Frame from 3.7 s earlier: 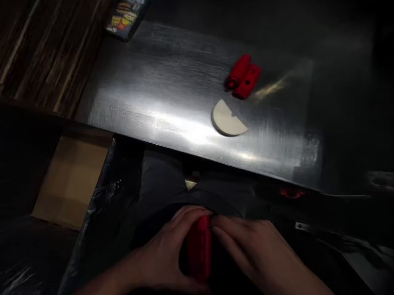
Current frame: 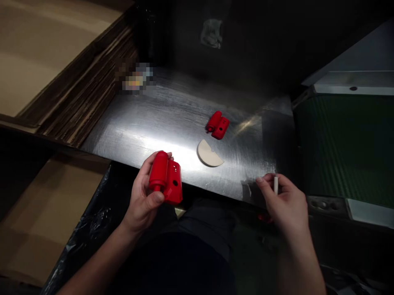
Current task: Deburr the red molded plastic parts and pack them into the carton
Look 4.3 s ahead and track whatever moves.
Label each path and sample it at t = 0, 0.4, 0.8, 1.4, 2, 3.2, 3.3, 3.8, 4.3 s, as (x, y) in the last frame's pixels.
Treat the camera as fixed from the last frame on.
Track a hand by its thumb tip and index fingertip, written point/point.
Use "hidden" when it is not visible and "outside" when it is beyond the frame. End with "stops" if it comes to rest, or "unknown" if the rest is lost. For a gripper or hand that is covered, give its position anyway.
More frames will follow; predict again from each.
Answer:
red molded plastic part: (166, 179) (171, 184) (172, 176) (171, 160) stops
cream half-round pad: (209, 155) (209, 155) (209, 155) (206, 153) (196, 169) (197, 173) (200, 164) (202, 163) (198, 165)
pair of slim deburring knives: hidden (275, 205) (275, 176) (257, 175) stops
left hand: (164, 192)/(163, 153) (166, 197)/(168, 157) (164, 184)/(168, 157) (172, 164)/(163, 150) (185, 173)/(164, 154) stops

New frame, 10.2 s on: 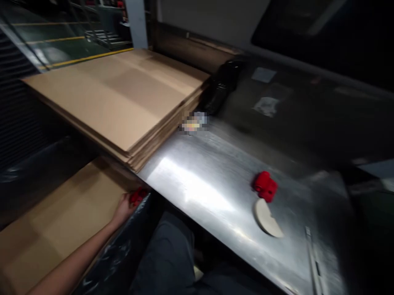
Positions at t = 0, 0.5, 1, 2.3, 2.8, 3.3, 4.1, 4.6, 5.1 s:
red molded plastic part: (138, 197) (144, 204) hidden hidden hidden hidden hidden hidden hidden
red molded plastic part: (265, 186) (260, 181) (272, 182) outside outside outside outside outside outside
pair of slim deburring knives: (315, 262) (315, 262) (315, 262) hidden outside outside outside outside (320, 260)

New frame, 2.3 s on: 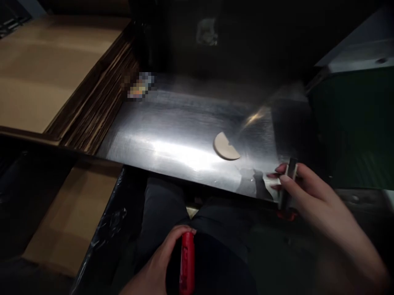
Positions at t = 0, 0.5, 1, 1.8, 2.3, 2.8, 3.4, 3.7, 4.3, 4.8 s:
red molded plastic part: (187, 262) (187, 277) (187, 277) (189, 286) (190, 280) (177, 245) (170, 165) (166, 162) stops
cream half-round pad: (225, 147) (225, 147) (225, 147) (225, 147) (225, 147) (225, 147) (217, 154) (190, 168) (188, 164) (189, 161)
pair of slim deburring knives: hidden (196, 249) (193, 249) (197, 242) (200, 238) (259, 160) (287, 171) stops
left hand: (194, 281)/(194, 231) outside/(189, 233) outside/(186, 232) outside/(192, 240) outside/(191, 236) (175, 292)/(169, 206) (179, 178)/(159, 152) (179, 173)/(159, 151) (176, 171)/(159, 151) (176, 170)/(159, 150)

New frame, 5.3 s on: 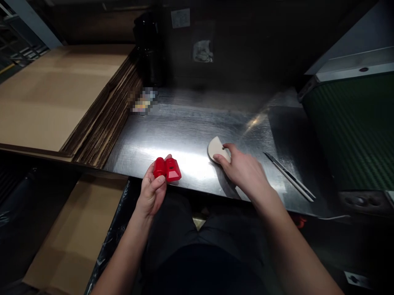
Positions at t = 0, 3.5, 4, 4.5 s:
red molded plastic part: (167, 170) hidden (195, 272) (168, 244)
orange-handled screwdriver: (300, 221) (327, 241) (300, 223) (300, 223)
right hand: (219, 152)/(226, 147) (308, 226)/(306, 225) (261, 221)/(263, 228) (175, 234)/(172, 230)

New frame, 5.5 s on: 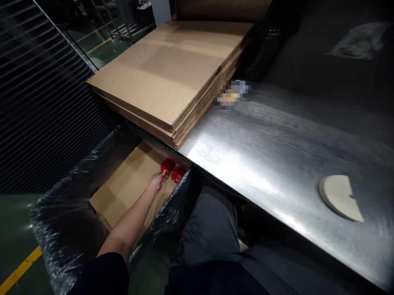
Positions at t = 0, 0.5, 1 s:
left hand: (165, 165)/(166, 166) (171, 164)/(169, 166) (189, 173)/(183, 171)

